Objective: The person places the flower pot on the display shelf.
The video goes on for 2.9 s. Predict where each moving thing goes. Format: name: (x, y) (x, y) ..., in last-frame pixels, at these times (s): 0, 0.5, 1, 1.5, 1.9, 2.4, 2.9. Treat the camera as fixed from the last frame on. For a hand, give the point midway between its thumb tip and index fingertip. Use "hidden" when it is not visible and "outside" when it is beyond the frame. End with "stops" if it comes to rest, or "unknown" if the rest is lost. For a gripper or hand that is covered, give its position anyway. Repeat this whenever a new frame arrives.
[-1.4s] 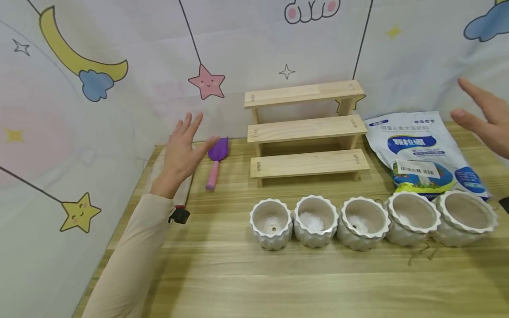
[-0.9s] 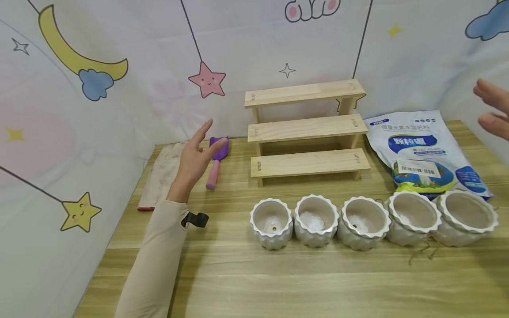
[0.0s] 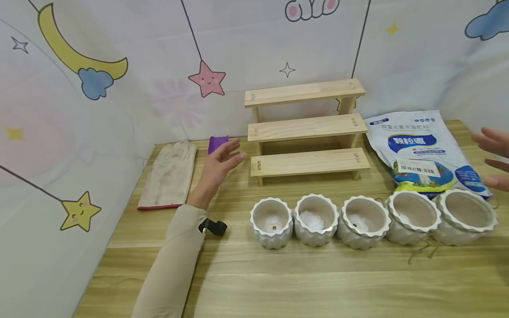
left hand: (238, 148) (245, 154) (248, 158) (249, 160) stops
right hand: (467, 152) (466, 177) (464, 193) (459, 202) (458, 206) stops

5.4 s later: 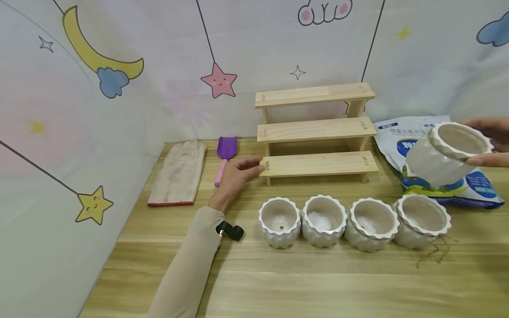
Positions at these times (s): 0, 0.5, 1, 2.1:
white ribbed flower pot with twine: (448, 155) (408, 130) (372, 113) (312, 80)
right hand: (452, 145) (411, 120) (375, 104) (312, 71)

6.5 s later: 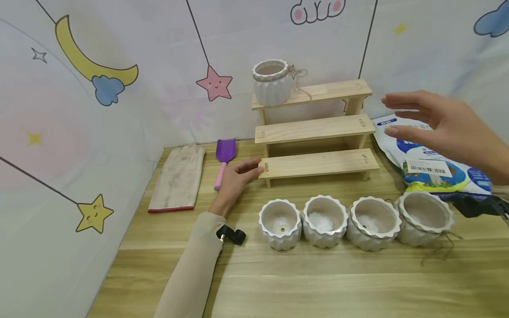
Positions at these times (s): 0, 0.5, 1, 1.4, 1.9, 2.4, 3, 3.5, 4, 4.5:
right hand: (380, 117) (409, 153) (419, 182) (422, 195) (420, 204) (423, 209) (424, 210) (424, 210) (420, 209) (419, 209)

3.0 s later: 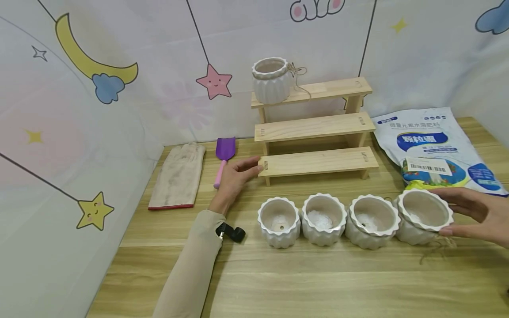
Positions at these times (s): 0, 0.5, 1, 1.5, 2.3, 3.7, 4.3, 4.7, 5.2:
white ribbed flower pot with twine: (423, 216) (423, 216) (422, 217) (423, 218) (429, 200) (374, 130) (348, 102) (333, 92) (325, 86)
right hand: (424, 208) (423, 209) (419, 208) (419, 208) (431, 192) (378, 121) (350, 92) (333, 83) (326, 77)

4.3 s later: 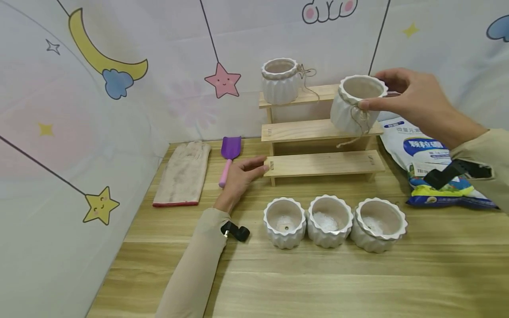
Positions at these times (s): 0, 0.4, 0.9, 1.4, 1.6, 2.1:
white ribbed flower pot with twine: (358, 105) (343, 95) (335, 88) (330, 82) (327, 81) (321, 78)
right hand: (359, 95) (343, 86) (335, 79) (328, 72) (325, 71) (320, 68)

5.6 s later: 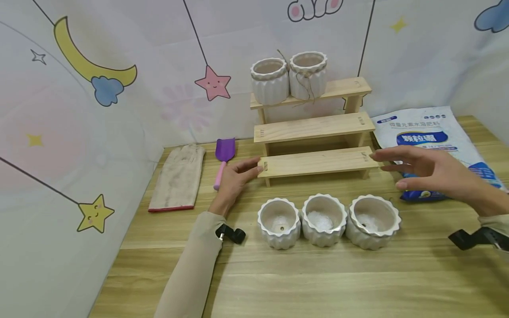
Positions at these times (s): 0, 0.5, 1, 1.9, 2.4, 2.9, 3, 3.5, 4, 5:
white scalloped flower pot: (373, 222) (373, 222) (373, 222) (373, 222) (373, 222) (372, 221) (372, 221) (372, 219) (373, 213) (372, 183)
right hand: (378, 169) (378, 193) (374, 205) (373, 210) (372, 210) (372, 209) (371, 209) (371, 206) (373, 201) (373, 171)

